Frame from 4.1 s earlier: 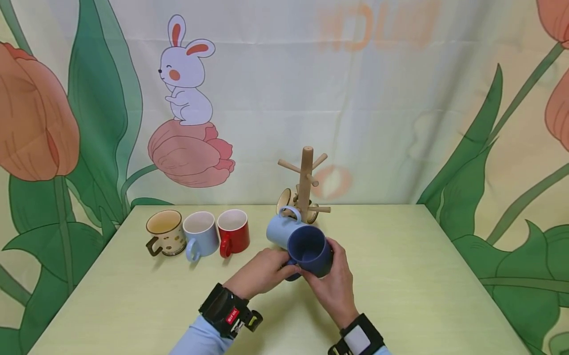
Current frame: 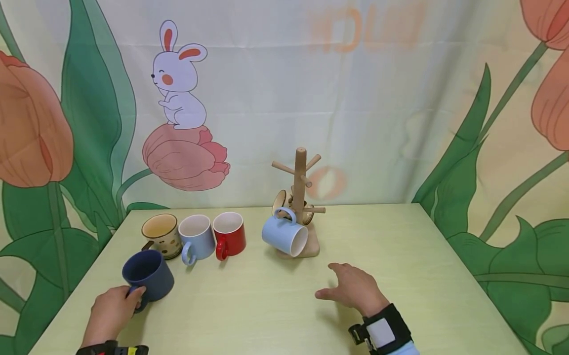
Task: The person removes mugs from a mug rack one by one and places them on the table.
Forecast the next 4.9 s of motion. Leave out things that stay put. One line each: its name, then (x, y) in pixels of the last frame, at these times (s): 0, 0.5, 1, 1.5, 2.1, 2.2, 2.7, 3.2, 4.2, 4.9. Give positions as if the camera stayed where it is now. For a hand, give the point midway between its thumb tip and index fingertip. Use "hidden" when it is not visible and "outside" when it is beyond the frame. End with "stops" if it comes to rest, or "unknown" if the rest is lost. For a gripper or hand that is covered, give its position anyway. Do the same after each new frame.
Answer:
light blue mug: (284, 235) (284, 235) (284, 235) (284, 235) (284, 235) (284, 235) (284, 235) (284, 235) (291, 240) (298, 241)
cream patterned mug: (284, 203) (284, 203) (284, 203) (284, 203) (284, 203) (284, 203) (284, 203) (284, 203) (278, 203) (273, 208)
left hand: (151, 284) (152, 282) (147, 267) (172, 249) (225, 239) (233, 236) (258, 228) (272, 218) (278, 217) (284, 220)
right hand: (313, 270) (313, 271) (313, 270) (312, 268) (316, 261) (317, 258) (318, 238) (311, 212) (307, 207) (307, 202)

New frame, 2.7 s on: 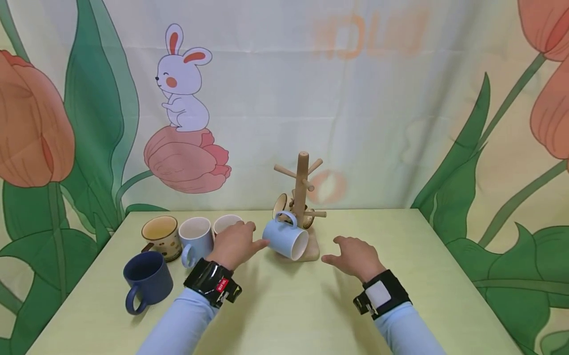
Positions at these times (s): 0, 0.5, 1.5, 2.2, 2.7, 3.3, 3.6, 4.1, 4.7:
light blue mug: (285, 239) (285, 239) (294, 243) (300, 244) (304, 244) (303, 244) (300, 244) (300, 244) (291, 245)
cream patterned mug: (284, 206) (284, 206) (279, 206) (275, 211) (272, 217) stops
left hand: (258, 231) (273, 221) (279, 220) (285, 223) (289, 226) (289, 227) (288, 225) (268, 206) (271, 197)
right hand: (319, 242) (312, 216) (308, 210) (308, 206) (306, 204) (307, 203) (312, 204) (304, 208) (289, 226)

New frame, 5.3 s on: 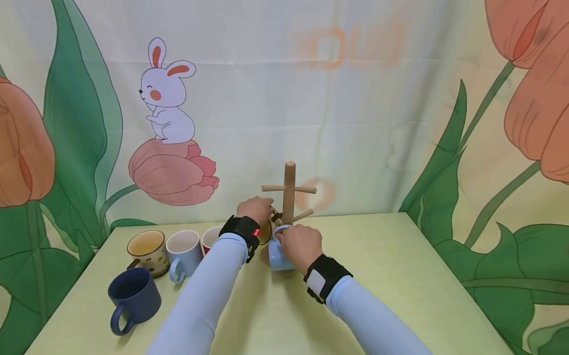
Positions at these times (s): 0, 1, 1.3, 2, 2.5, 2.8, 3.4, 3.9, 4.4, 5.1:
light blue mug: (280, 253) (286, 252) (287, 250) (291, 249) (293, 247) (294, 247) (297, 244) (299, 242) stops
cream patterned mug: (264, 232) (264, 236) (264, 237) (266, 239) (267, 241) (268, 243) (270, 244) (272, 247) stops
left hand: (269, 204) (265, 210) (263, 211) (262, 213) (261, 215) (262, 216) (263, 218) (262, 219) stops
right hand: (279, 234) (286, 233) (289, 232) (292, 229) (292, 227) (293, 225) (293, 222) (293, 220) (293, 219) (295, 215)

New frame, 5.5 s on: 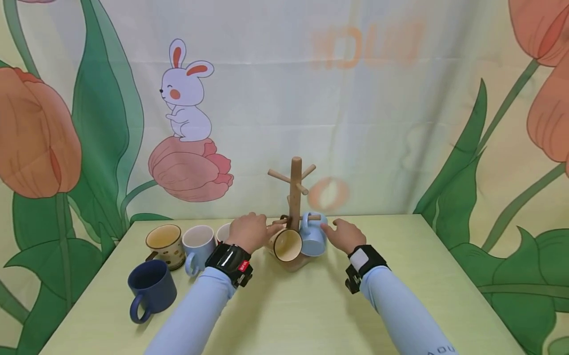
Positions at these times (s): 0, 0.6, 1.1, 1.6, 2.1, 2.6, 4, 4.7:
light blue mug: (312, 238) (312, 238) (314, 238) (314, 236) (316, 231) (324, 230) (335, 243) (320, 246)
left hand: (268, 223) (264, 243) (264, 252) (264, 252) (263, 254) (262, 255) (267, 258) (284, 253)
right hand: (317, 219) (313, 225) (305, 226) (304, 224) (307, 221) (315, 221) (328, 233) (314, 241)

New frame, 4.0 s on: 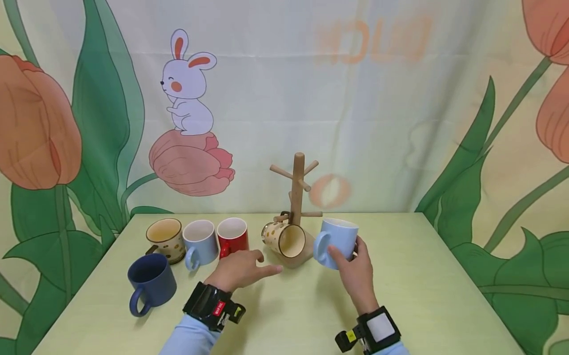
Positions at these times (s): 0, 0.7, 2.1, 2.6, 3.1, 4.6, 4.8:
light blue mug: (336, 243) (321, 246) (312, 249) (299, 250) (285, 258) (195, 275) (196, 279)
left hand: (268, 257) (284, 252) (290, 255) (280, 253) (265, 259) (191, 275) (191, 278)
right hand: (329, 232) (315, 241) (307, 245) (311, 244) (314, 269) stops

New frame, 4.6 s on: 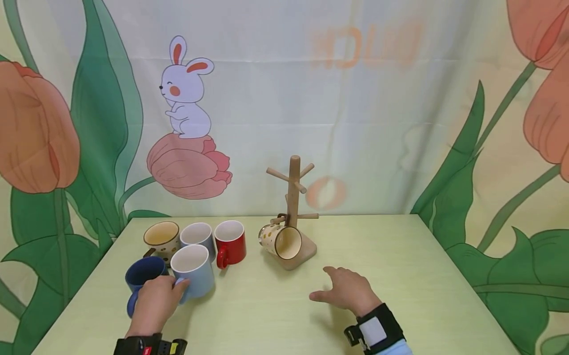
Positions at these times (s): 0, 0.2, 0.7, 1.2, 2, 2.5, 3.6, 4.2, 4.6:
left hand: (189, 277) (189, 280) (190, 284) (189, 283) (219, 258) (247, 245) (271, 218) (272, 220) (275, 223)

